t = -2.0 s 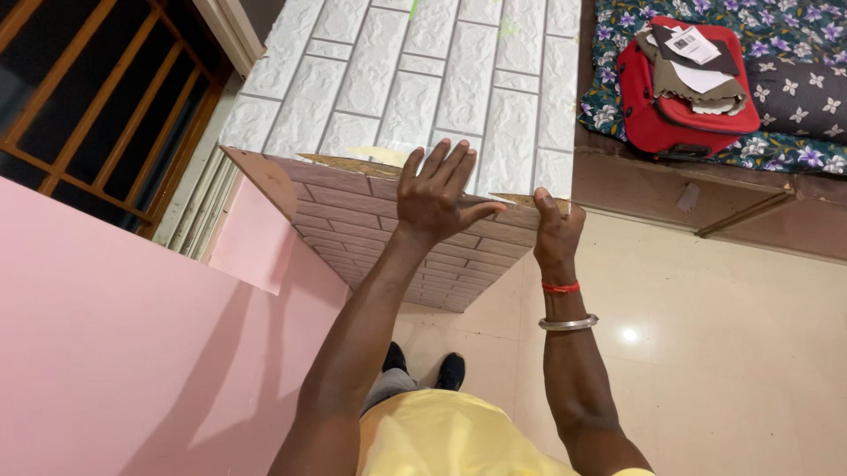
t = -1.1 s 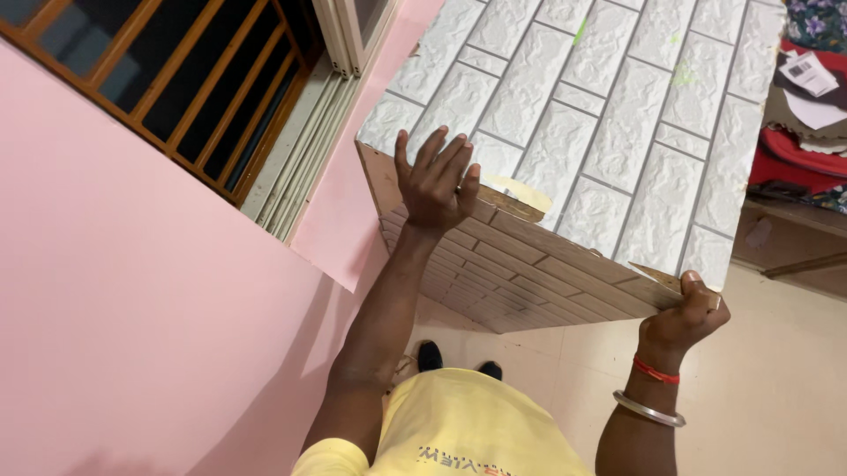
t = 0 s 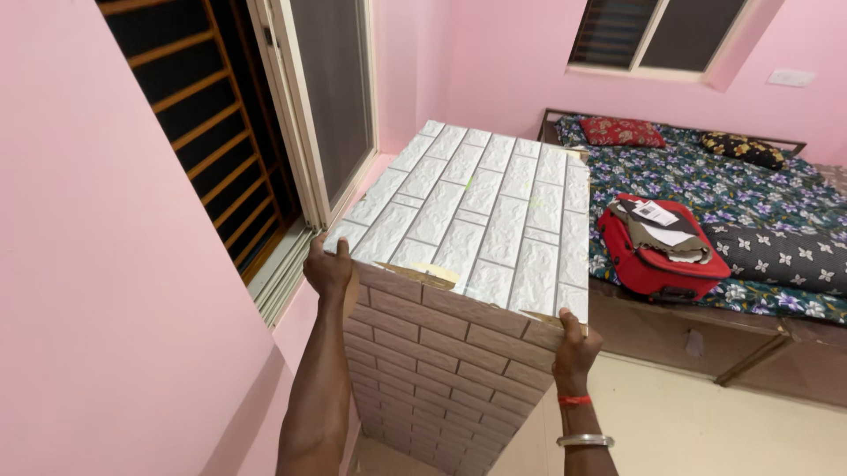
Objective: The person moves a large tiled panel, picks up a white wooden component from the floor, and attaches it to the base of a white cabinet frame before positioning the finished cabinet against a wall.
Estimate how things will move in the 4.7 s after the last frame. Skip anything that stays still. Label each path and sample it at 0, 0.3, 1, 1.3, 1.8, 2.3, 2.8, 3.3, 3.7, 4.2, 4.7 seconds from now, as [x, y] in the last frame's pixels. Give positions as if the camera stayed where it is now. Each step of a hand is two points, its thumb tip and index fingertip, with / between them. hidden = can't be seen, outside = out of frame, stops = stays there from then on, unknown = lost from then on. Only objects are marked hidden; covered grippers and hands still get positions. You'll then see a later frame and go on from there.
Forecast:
white brick-patterned cabinet: [457, 284] [457, 288] [465, 287] [479, 287] [483, 291] [479, 296] [486, 321] [482, 323] [482, 323] [472, 314] [470, 312]
left hand: [343, 240]/[327, 235] [339, 243]/[324, 239] [338, 262]/[321, 259] [358, 280]/[338, 277] [365, 292]/[347, 284] [365, 289]/[353, 280] [362, 281]/[351, 282] [360, 282]/[349, 284] [354, 277]/[345, 278] [339, 296]/[326, 297] [341, 291]/[329, 291]
right hand: [568, 312]/[565, 335] [566, 317]/[557, 331] [582, 319]/[577, 339] [614, 331]/[611, 354] [626, 334]/[618, 346] [626, 346]/[618, 348] [626, 402]/[613, 409] [613, 408]/[605, 421] [609, 397]/[599, 411] [602, 366]/[594, 384] [609, 353]/[606, 363]

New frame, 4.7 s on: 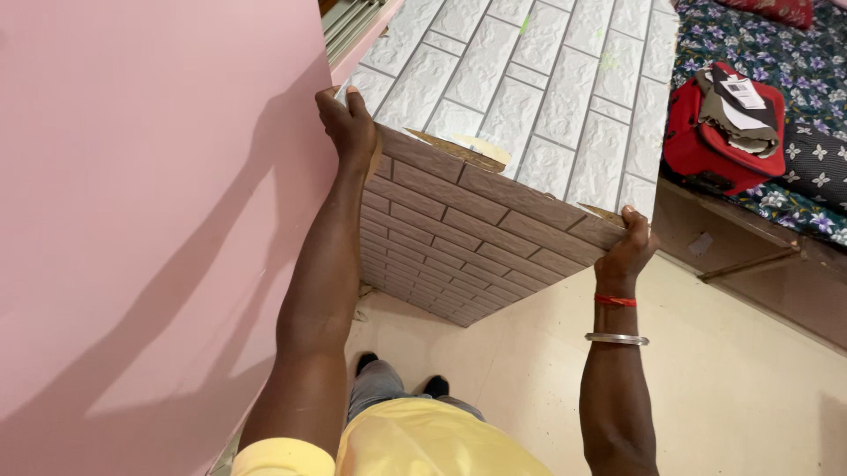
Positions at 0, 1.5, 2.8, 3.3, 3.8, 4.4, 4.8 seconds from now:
white brick-patterned cabinet: [496, 143] [494, 195] [493, 166] [501, 171] [499, 186] [511, 199] [515, 194]
left hand: [352, 89]/[338, 88] [350, 83]/[333, 82] [329, 123]/[317, 124] [342, 113]/[327, 109] [356, 105]/[343, 102] [360, 106]/[349, 101] [352, 98]/[347, 95]
right hand: [633, 215]/[626, 225] [601, 255]/[586, 262] [617, 242]/[608, 262] [627, 241]/[623, 265] [628, 239]/[623, 251] [626, 260]/[616, 267] [615, 271]/[604, 274]

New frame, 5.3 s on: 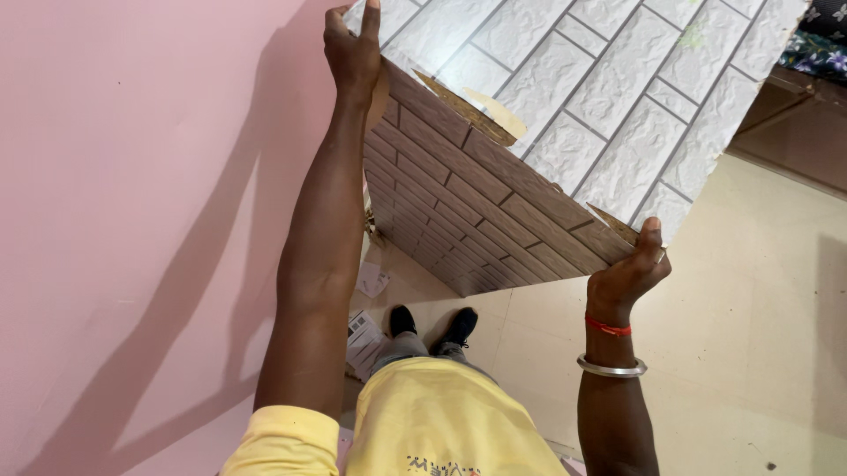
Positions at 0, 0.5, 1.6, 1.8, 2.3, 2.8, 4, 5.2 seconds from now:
white brick-patterned cabinet: [556, 126] [540, 102] [535, 108] [539, 109] [554, 106] [577, 73] [566, 124] [544, 107]
left hand: [372, 1]/[352, 0] [368, 22]/[357, 25] [347, 42]/[332, 46] [343, 47]/[327, 50] [340, 49]/[329, 47] [367, 0]/outside [360, 93]/[354, 91] [306, 66]/[315, 91]
right hand: [656, 223]/[640, 243] [632, 215]/[616, 243] [649, 197]/[642, 229] [652, 201]/[649, 235] [662, 201]/[649, 219] [660, 200]/[651, 220] [664, 270]/[663, 262] [572, 282]/[575, 275]

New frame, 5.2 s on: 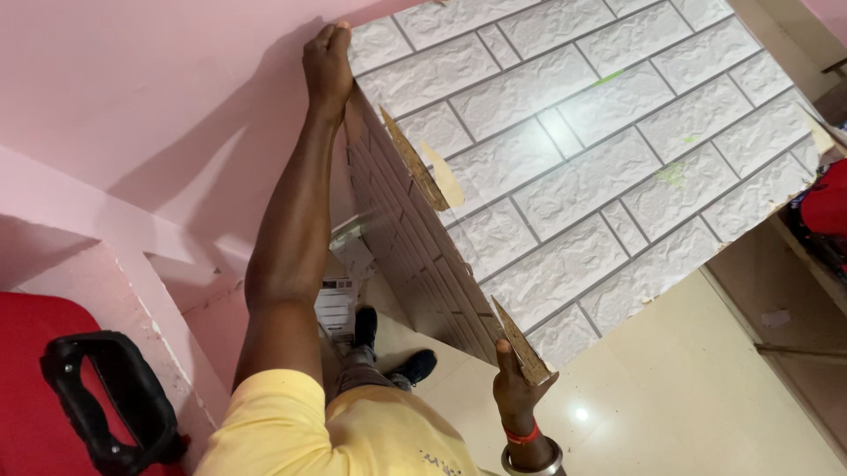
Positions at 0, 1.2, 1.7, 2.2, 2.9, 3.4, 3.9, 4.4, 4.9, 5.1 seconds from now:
white brick-patterned cabinet: [549, 172] [518, 182] [485, 179] [496, 177] [581, 182] [614, 187] [623, 174] [661, 145] [679, 165] [669, 186]
left hand: [343, 25]/[344, 53] [305, 36]/[304, 64] [286, 53]/[292, 66] [305, 155]/[273, 103] [549, 307]/[531, 254] [634, 272]/[601, 235] [714, 218]/[686, 183] [753, 177]/[747, 115] [702, 150]/[686, 153] [682, 171]/[676, 179]
right hand: [498, 345]/[506, 340] [460, 367]/[465, 358] [448, 373]/[462, 355] [450, 421]/[475, 368] [569, 304]/[613, 233] [658, 262]/[706, 188] [717, 235]/[776, 153] [838, 198]/[802, 124] [808, 38]/[755, 40] [734, 48]/[698, 57]

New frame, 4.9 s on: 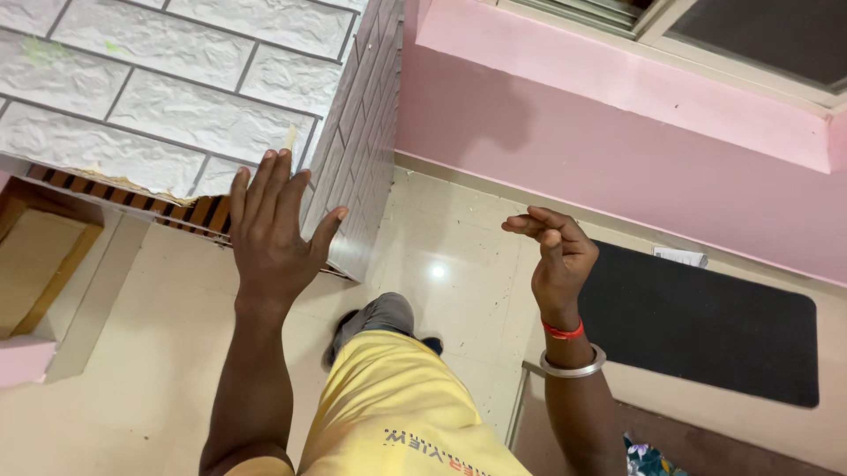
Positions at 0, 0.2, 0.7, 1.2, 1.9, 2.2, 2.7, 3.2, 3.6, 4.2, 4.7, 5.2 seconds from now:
white brick-patterned cabinet: [212, 112] [172, 105] [138, 67] [210, 59] [180, 71] [164, 59] outside [122, 12] outside outside outside outside
left hand: [342, 206]/[306, 175] [286, 185]/[254, 167] [228, 188]/[226, 197] [229, 188]/[227, 197] [159, 286]/[173, 296] [153, 280]/[166, 290] [232, 92]/[136, 37] [260, 96]/[163, 67] [257, 69]/[174, 29] [229, 50]/[193, 4] [249, 100]/[214, 43] [248, 99]/[205, 38]
right hand: [549, 237]/[531, 209] [484, 178]/[469, 168] [405, 96]/[399, 97] outside outside/[360, 19] outside [207, 57]/outside [217, 75]/outside [217, 42]/outside [213, 87]/outside [244, 121]/[231, 44] [228, 114]/[212, 41]

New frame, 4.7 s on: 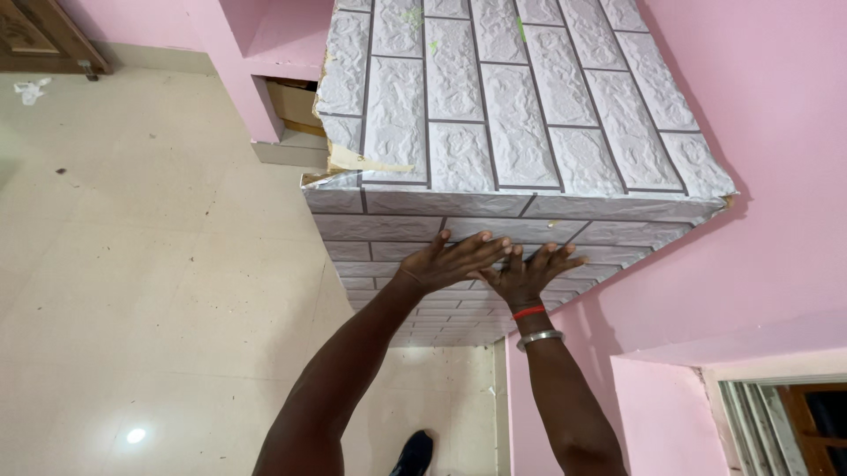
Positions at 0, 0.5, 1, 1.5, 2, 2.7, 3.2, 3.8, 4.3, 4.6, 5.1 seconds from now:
white brick-patterned cabinet: [503, 152] [493, 151] [502, 162] [499, 180] [501, 162] [497, 149] [470, 97] [484, 88] [485, 100] [481, 102] [481, 109]
left hand: [493, 269]/[513, 240] [493, 269]/[512, 235] [496, 279]/[522, 244] [503, 284]/[525, 243] [505, 282]/[525, 243] [349, 202]/[359, 209] [352, 172]/[351, 190] [325, 156]/[339, 169] [325, 156]/[337, 173] [336, 157]/[346, 177] [339, 151]/[348, 174]
right hand: [475, 273]/[522, 248] [474, 260]/[515, 235] [486, 267]/[528, 245] [490, 266]/[533, 245] [488, 265]/[532, 243] [679, 203]/[676, 213] [667, 124]/[655, 153] [654, 156]/[644, 179] [653, 156]/[664, 171] [653, 156]/[664, 169] [654, 152]/[661, 163]

